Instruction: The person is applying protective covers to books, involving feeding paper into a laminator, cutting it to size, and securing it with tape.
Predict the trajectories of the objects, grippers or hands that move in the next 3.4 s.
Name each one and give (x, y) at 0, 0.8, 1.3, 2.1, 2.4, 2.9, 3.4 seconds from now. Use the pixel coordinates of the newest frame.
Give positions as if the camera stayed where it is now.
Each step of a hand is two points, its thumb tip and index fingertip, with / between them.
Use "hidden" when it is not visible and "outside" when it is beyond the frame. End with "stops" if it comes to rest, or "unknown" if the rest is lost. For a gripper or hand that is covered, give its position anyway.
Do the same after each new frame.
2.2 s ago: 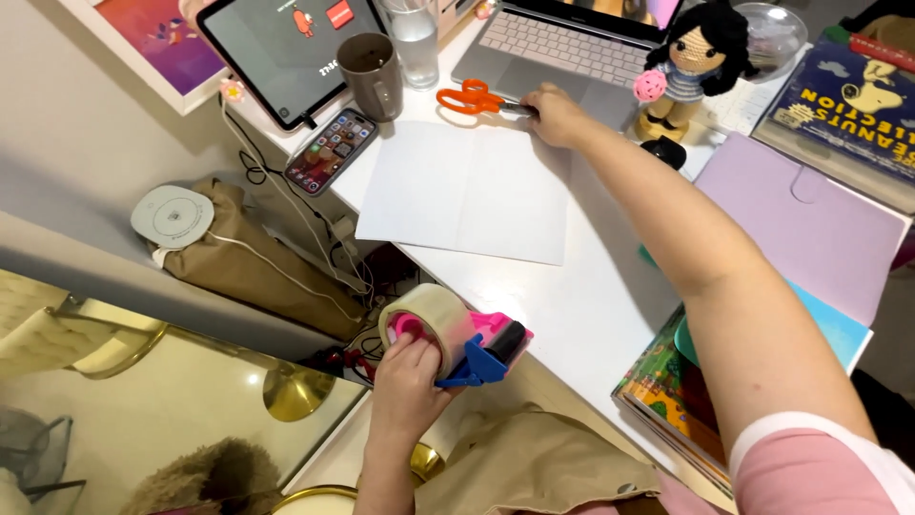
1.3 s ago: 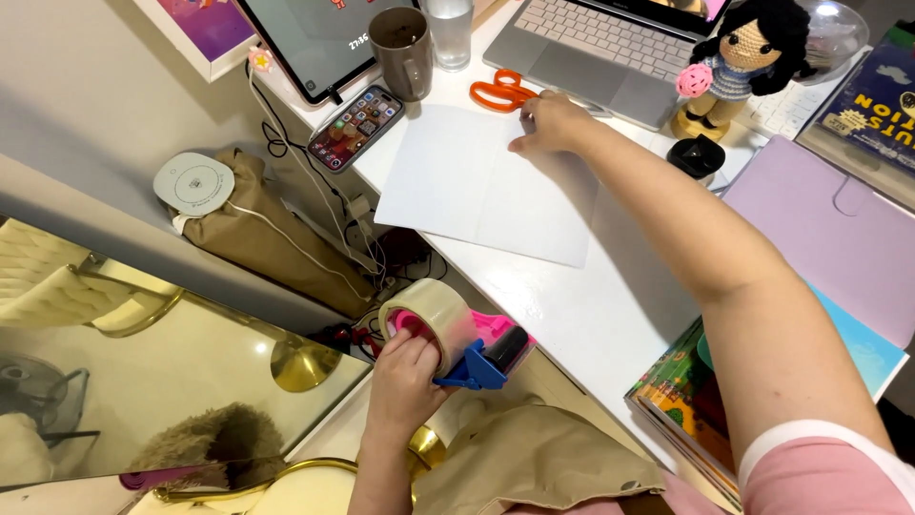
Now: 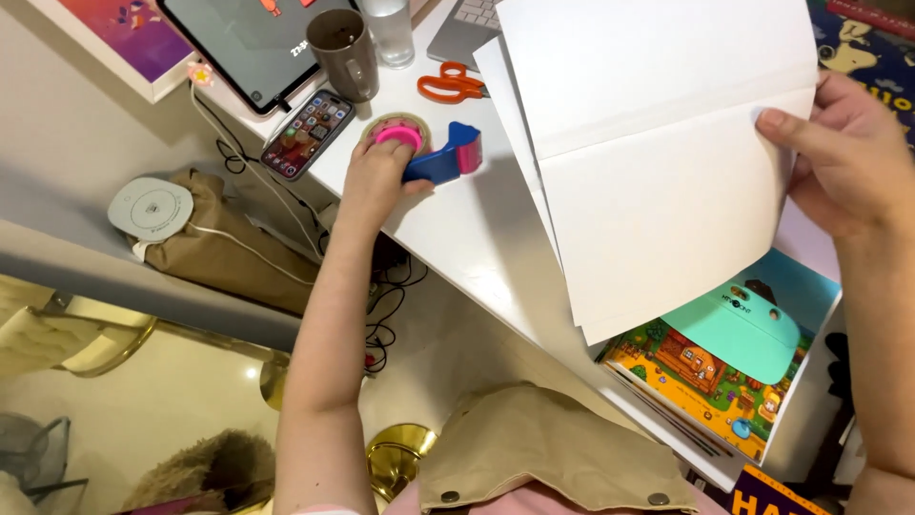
colorful cover sheets with white backs: (655, 150) (505, 202) (582, 287) (510, 205) (493, 195) (496, 194) hidden
left hand: (431, 192)/(413, 160) (427, 261)/(409, 223) (428, 270)/(427, 263) (503, 246)/(466, 226) (478, 238)/(406, 205) (484, 235)/(445, 200) outside
right hand: (762, 119)/(774, 85) (612, 182)/(615, 148) (644, 209)/(634, 203) (571, 179)/(588, 140) (654, 241)/(658, 188) outside outside

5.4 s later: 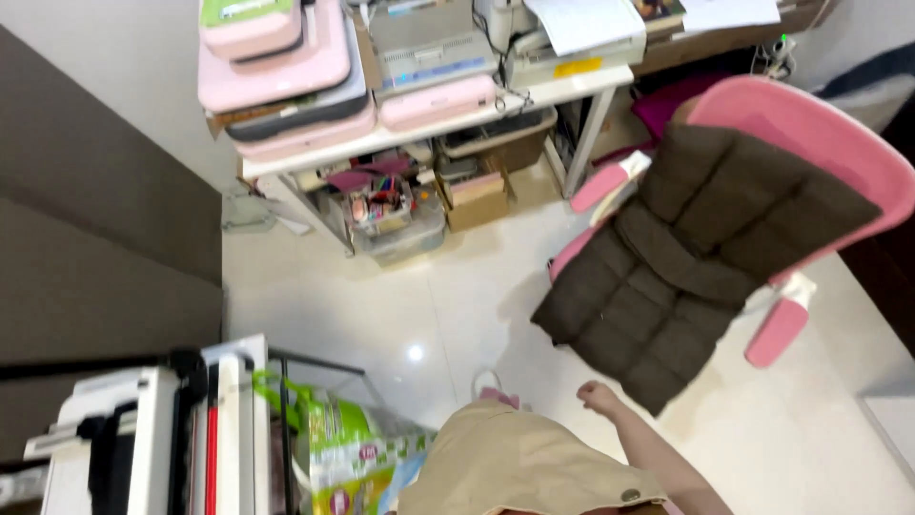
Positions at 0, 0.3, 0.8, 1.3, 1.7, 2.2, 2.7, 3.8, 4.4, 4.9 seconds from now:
right hand: (574, 393)/(576, 389) (563, 321)/(564, 323) (512, 128)/(510, 129) outside outside outside outside outside outside outside

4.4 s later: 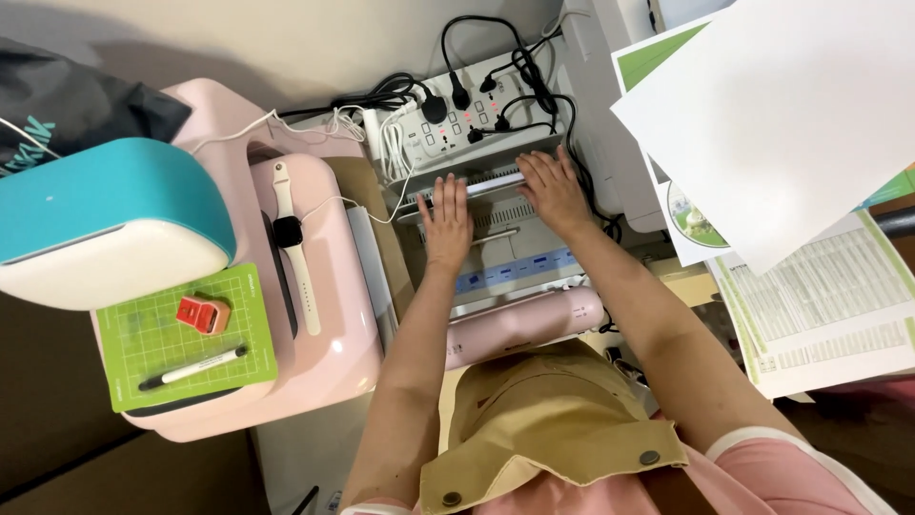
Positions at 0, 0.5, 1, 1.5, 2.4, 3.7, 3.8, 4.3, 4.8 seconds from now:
booklet with blue cover: (493, 183) (490, 184) (490, 180) (493, 182) (508, 173) (560, 189) stops
stack of printed pages: (818, 308) (818, 308) (818, 308) (818, 308) (818, 308) (829, 282) (862, 290) outside outside
left hand: (467, 213)/(462, 178) (467, 220)/(459, 177) (473, 219)/(470, 180) (468, 216)/(471, 181) (481, 179)/(478, 171) (727, 292)/(809, 272) (756, 296)/(833, 280) outside unknown
right hand: (516, 187)/(515, 156) (514, 186)/(511, 154) (525, 177)/(510, 155) (525, 176)/(509, 158) (515, 170)/(510, 160) outside outside outside outside

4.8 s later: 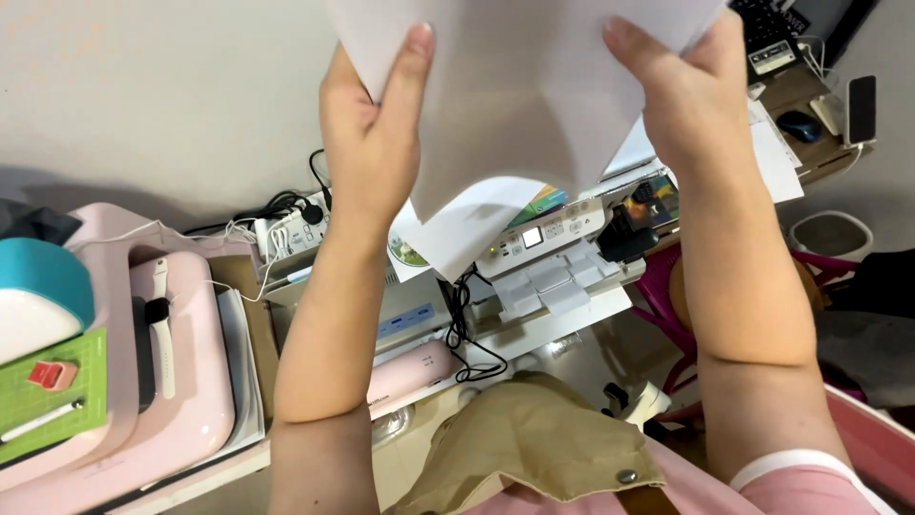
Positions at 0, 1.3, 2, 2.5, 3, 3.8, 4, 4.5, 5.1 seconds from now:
stack of printed pages: (529, 79) (503, 33) (504, 32) (505, 36) (506, 41) (496, 53) (504, 45) (503, 46) (528, 46)
left hand: (419, 40)/(427, 57) outside outside outside (433, 30)/outside (469, 78)/(449, 88) (469, 85)/(447, 92) (476, 104)/(450, 110) (465, 111)/(456, 103)
right hand: (615, 32)/(634, 9) (568, 38)/outside outside outside outside (542, 69)/(552, 64) (544, 71)/(555, 63) (536, 87)/(547, 79) (550, 78)/(551, 60)

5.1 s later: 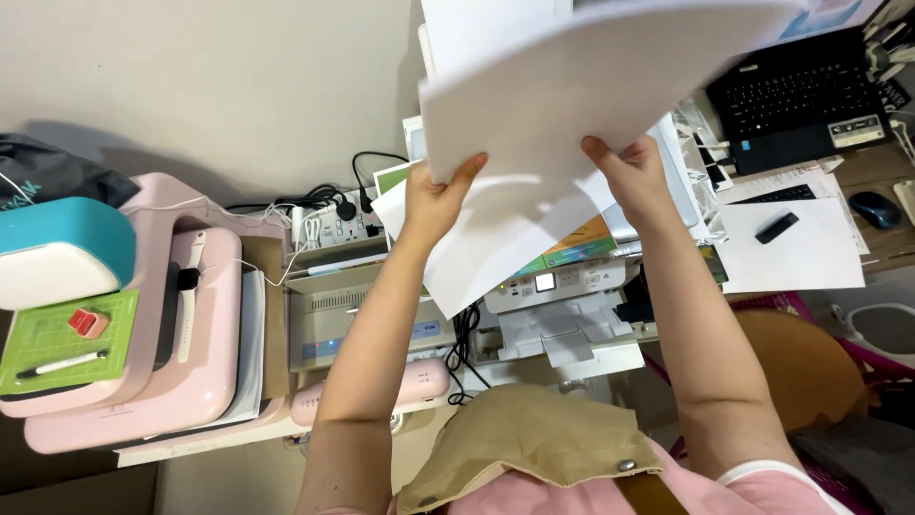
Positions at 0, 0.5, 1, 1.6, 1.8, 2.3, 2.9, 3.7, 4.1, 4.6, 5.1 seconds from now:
stack of printed pages: (565, 100) (539, 252) (552, 216) (550, 213) (547, 204) (522, 215) (524, 216) (551, 214) stops
left hand: (486, 157)/(480, 147) (502, 199)/(521, 197) (455, 172)/(473, 163) (537, 228)/(547, 217) (535, 210)/(545, 209) (519, 195)/(520, 201) (516, 189)/(523, 195) (509, 187)/(513, 192) stops
right hand: (580, 138)/(586, 119) (623, 214)/(597, 187) (617, 212)/(611, 189) (621, 203)/(622, 182) (609, 191)/(601, 172) (517, 233)/(523, 183) (651, 170)/(615, 168) (640, 189)/(620, 188) stops

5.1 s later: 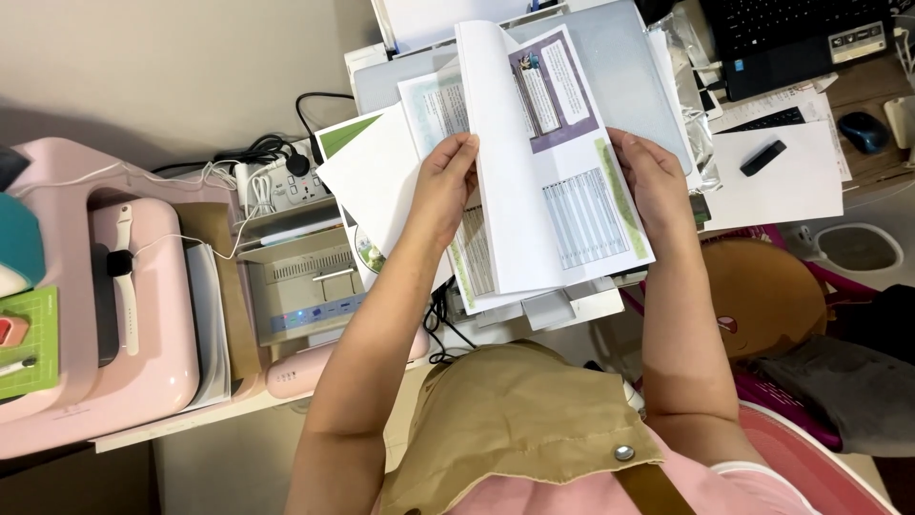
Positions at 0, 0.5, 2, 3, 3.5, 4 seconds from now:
stack of printed pages: (529, 169) (528, 169) (529, 168) (531, 169) (527, 156) (497, 78)
left hand: (475, 139)/(484, 138) (480, 144)/(483, 134) (475, 142)/(480, 125) (470, 139)/(478, 123) (439, 120)/(455, 109) (406, 136)/(334, 69)
right hand: (631, 140)/(607, 132) (631, 142)/(608, 135) (628, 142)/(606, 132) (623, 166)/(611, 120) (594, 107)/(581, 115) unknown

